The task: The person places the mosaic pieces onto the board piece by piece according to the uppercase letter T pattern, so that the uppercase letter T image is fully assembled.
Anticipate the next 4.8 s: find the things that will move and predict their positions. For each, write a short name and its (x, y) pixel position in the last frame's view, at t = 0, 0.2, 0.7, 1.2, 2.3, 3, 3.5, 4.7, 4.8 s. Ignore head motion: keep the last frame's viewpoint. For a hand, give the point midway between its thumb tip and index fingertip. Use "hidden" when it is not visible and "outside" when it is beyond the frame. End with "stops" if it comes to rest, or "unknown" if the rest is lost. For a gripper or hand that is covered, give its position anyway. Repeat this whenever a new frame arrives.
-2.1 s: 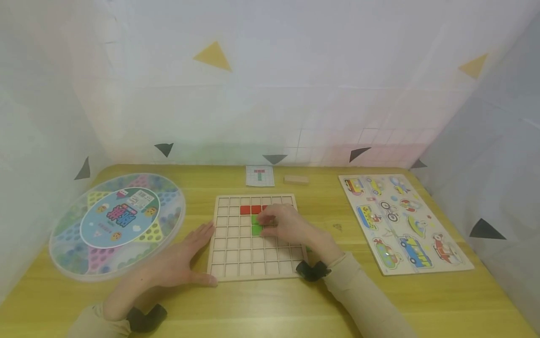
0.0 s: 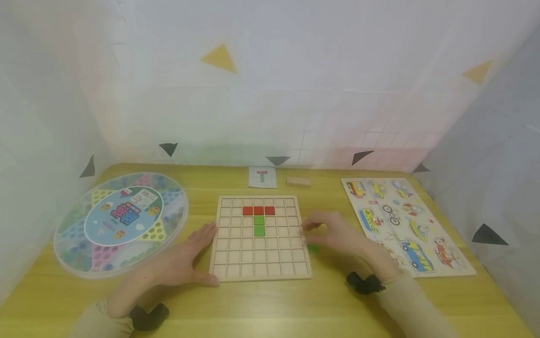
green square mosaic tile: (313, 249) (313, 249) (313, 249) (312, 246) (312, 246) (312, 246) (311, 245) (306, 235) (302, 234)
right hand: (309, 235) (314, 237) (316, 239) (315, 246) (317, 248) (318, 248) (318, 248) (312, 237) (308, 236)

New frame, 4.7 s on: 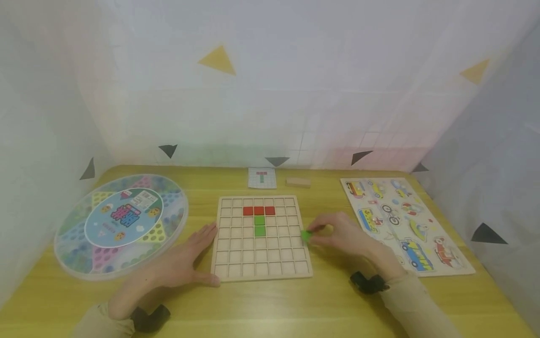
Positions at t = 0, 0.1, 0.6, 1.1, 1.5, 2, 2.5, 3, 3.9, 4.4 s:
green square mosaic tile: (305, 236) (301, 235) (283, 232) (266, 230) (261, 226) (261, 227) (260, 232) (261, 240) stops
right hand: (312, 237) (308, 237) (290, 233) (275, 230) (267, 228) (267, 230) (268, 236) (268, 243) stops

